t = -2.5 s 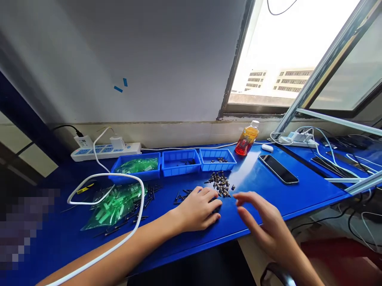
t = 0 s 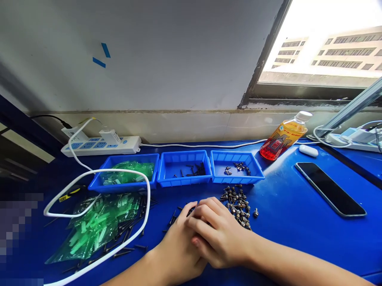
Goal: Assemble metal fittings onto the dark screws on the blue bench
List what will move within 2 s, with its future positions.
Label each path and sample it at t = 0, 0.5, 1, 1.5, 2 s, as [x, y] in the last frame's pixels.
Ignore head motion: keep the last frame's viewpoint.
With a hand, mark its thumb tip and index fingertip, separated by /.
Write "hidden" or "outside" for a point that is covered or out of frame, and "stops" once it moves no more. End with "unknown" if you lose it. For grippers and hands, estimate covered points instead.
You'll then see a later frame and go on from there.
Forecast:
left hand: [215, 248]/[233, 233] [217, 245]/[232, 234] [217, 237]/[222, 225] [219, 237]/[221, 226] [214, 236]/[217, 227]
right hand: [195, 243]/[188, 232] [202, 239]/[194, 231] [200, 229]/[198, 229] [205, 230]/[201, 233] [200, 231]/[196, 233]

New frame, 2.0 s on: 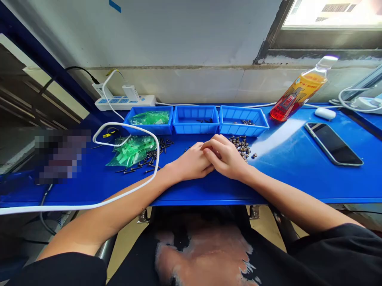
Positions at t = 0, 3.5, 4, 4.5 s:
left hand: [217, 164]/[220, 161] [195, 131]/[196, 137] stops

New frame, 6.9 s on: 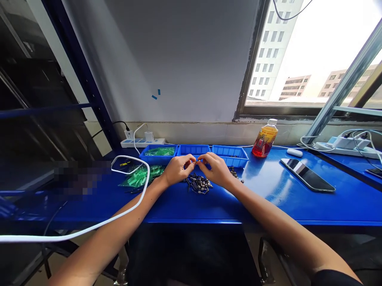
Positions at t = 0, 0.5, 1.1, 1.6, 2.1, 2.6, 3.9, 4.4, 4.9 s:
left hand: [195, 163]/[196, 166] [195, 163]/[196, 167] [196, 166]/[196, 170] [196, 169]/[198, 172] [196, 170]/[198, 173] [196, 170]/[198, 173] [196, 171]/[198, 171] [196, 164]/[197, 167] [200, 163]/[198, 166]
right hand: [198, 163]/[196, 162] [200, 162]/[197, 162] [201, 163]/[197, 163] [204, 177]/[199, 178] [203, 175]/[201, 175] [201, 175]/[199, 174] [204, 169]/[200, 171] [198, 169]/[195, 167] [198, 164]/[194, 163]

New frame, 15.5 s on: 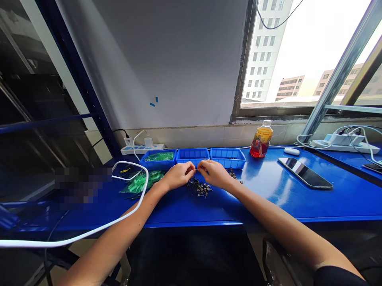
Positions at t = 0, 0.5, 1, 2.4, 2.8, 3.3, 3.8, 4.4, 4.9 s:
right hand: [199, 170]/[197, 172] [199, 170]/[197, 172] [199, 172]/[198, 177] [201, 171]/[198, 174] [205, 168]/[200, 171] [205, 175]/[200, 174] [205, 174]/[202, 172] [204, 177]/[198, 178] [205, 181]/[201, 182]

